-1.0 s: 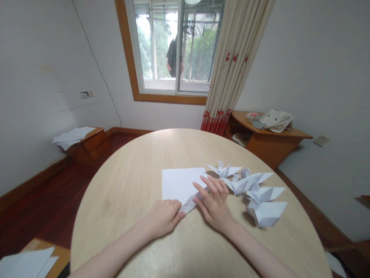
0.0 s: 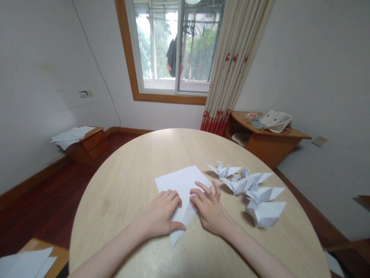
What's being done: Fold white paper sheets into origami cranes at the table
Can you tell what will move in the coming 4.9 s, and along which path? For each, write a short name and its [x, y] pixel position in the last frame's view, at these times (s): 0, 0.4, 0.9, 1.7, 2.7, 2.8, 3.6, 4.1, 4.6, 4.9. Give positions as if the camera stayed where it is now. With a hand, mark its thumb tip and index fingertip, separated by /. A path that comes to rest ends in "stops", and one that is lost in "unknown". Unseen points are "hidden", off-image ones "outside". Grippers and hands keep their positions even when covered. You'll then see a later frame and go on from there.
left hand: [188, 229]/[182, 209] [191, 233]/[184, 194] [187, 226]/[183, 194] [188, 223]/[180, 192] [181, 217]/[191, 208] [181, 217]/[191, 208] [180, 214]/[188, 203] stops
right hand: [196, 204]/[190, 203] [195, 205]/[189, 205] [193, 205]/[187, 207] [194, 200]/[185, 189] [193, 200]/[196, 175] [193, 201]/[196, 176] [197, 197]/[200, 202] [196, 202]/[200, 207] [197, 212]/[201, 219] [198, 218]/[201, 226]

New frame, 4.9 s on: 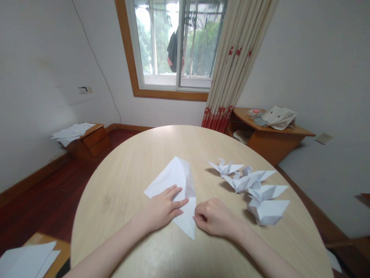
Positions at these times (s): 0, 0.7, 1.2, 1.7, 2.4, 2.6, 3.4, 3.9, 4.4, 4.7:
white paper sheet: [176, 191] [176, 191] [176, 191] [175, 192] [175, 193] [175, 193] [181, 185] [181, 185] [179, 182] [174, 188]
left hand: [181, 212]/[189, 201] [181, 211]/[189, 201] [180, 211]/[189, 201] [183, 210]/[186, 203] [184, 209]/[182, 195] [186, 210]/[184, 194] [186, 208]/[183, 198] [187, 224]/[186, 197] unknown
right hand: [199, 215]/[202, 224] [200, 231]/[206, 238] [202, 240]/[205, 245] [193, 206]/[201, 218] [197, 199]/[186, 191] [194, 199]/[183, 192] [200, 199]/[189, 199] [195, 203]/[184, 200] [193, 198]/[188, 200] [194, 195]/[193, 200]

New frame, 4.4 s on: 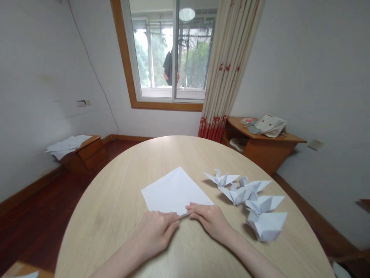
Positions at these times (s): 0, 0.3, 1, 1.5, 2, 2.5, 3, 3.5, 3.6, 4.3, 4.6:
white paper sheet: [175, 196] [170, 204] [164, 225] [162, 232] [161, 236] [159, 238] [159, 237] [159, 237] [159, 237] [161, 242] [165, 252]
right hand: [190, 214]/[185, 216] [191, 211]/[190, 216] [190, 209]/[194, 213] [190, 218]/[195, 221] [189, 221]/[191, 226] [190, 220]/[191, 226] [190, 220]/[190, 226] [190, 219]/[190, 226] [190, 220]/[190, 226] [190, 221]/[189, 223] [190, 228]/[189, 231]

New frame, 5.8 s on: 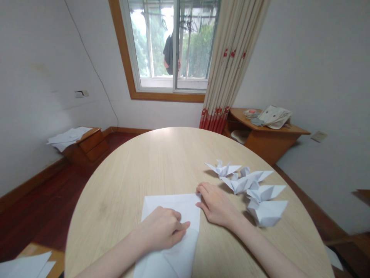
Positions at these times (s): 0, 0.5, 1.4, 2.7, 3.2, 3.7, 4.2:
left hand: [187, 227]/[177, 236] [188, 227]/[188, 233] [185, 227]/[187, 230] stops
right hand: [199, 202]/[197, 197] [203, 194]/[206, 200] [198, 195]/[202, 201] [202, 224]/[215, 224] [202, 226]/[215, 223] [203, 227]/[216, 224] [202, 226]/[215, 228]

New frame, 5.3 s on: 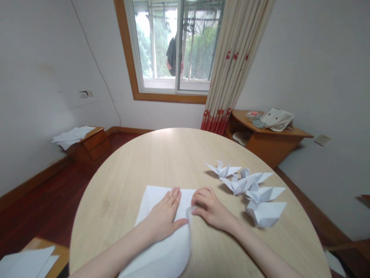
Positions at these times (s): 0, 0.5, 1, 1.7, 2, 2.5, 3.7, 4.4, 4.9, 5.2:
white paper sheet: [162, 230] [167, 231] [165, 215] [168, 204] [169, 201] [171, 200] [177, 206] [181, 192] stops
left hand: [185, 220]/[182, 194] [189, 230]/[181, 192] [184, 218]/[177, 184] [172, 200]/[167, 184] [170, 198]/[167, 185] [167, 194]/[166, 183] [173, 196]/[174, 183] [170, 195]/[173, 188] [177, 229]/[176, 190] [177, 222]/[175, 190]
right hand: [191, 209]/[192, 208] [190, 208]/[191, 210] [191, 207]/[181, 197] [188, 215]/[179, 207] [188, 216]/[179, 209] [187, 227]/[177, 220] [188, 230]/[176, 228] [186, 221]/[178, 203] [189, 245]/[180, 200] [195, 247]/[179, 208]

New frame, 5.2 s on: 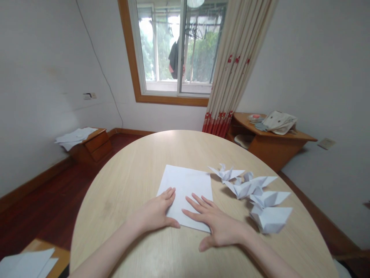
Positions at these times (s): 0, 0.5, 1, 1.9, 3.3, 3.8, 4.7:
white paper sheet: [185, 195] [186, 192] [187, 189] [188, 190] [187, 197] [184, 204] [184, 208]
left hand: [179, 226]/[178, 193] [178, 213]/[177, 194] [175, 204]/[178, 201] [174, 207]/[169, 214] [182, 218]/[182, 219] [188, 231]/[187, 208] [183, 231]/[187, 225]
right hand: [198, 253]/[182, 211] [202, 228]/[188, 213] [198, 207]/[193, 206] [205, 189]/[210, 195] [195, 205]/[192, 205] [193, 208]/[191, 208] [192, 211]/[191, 212]

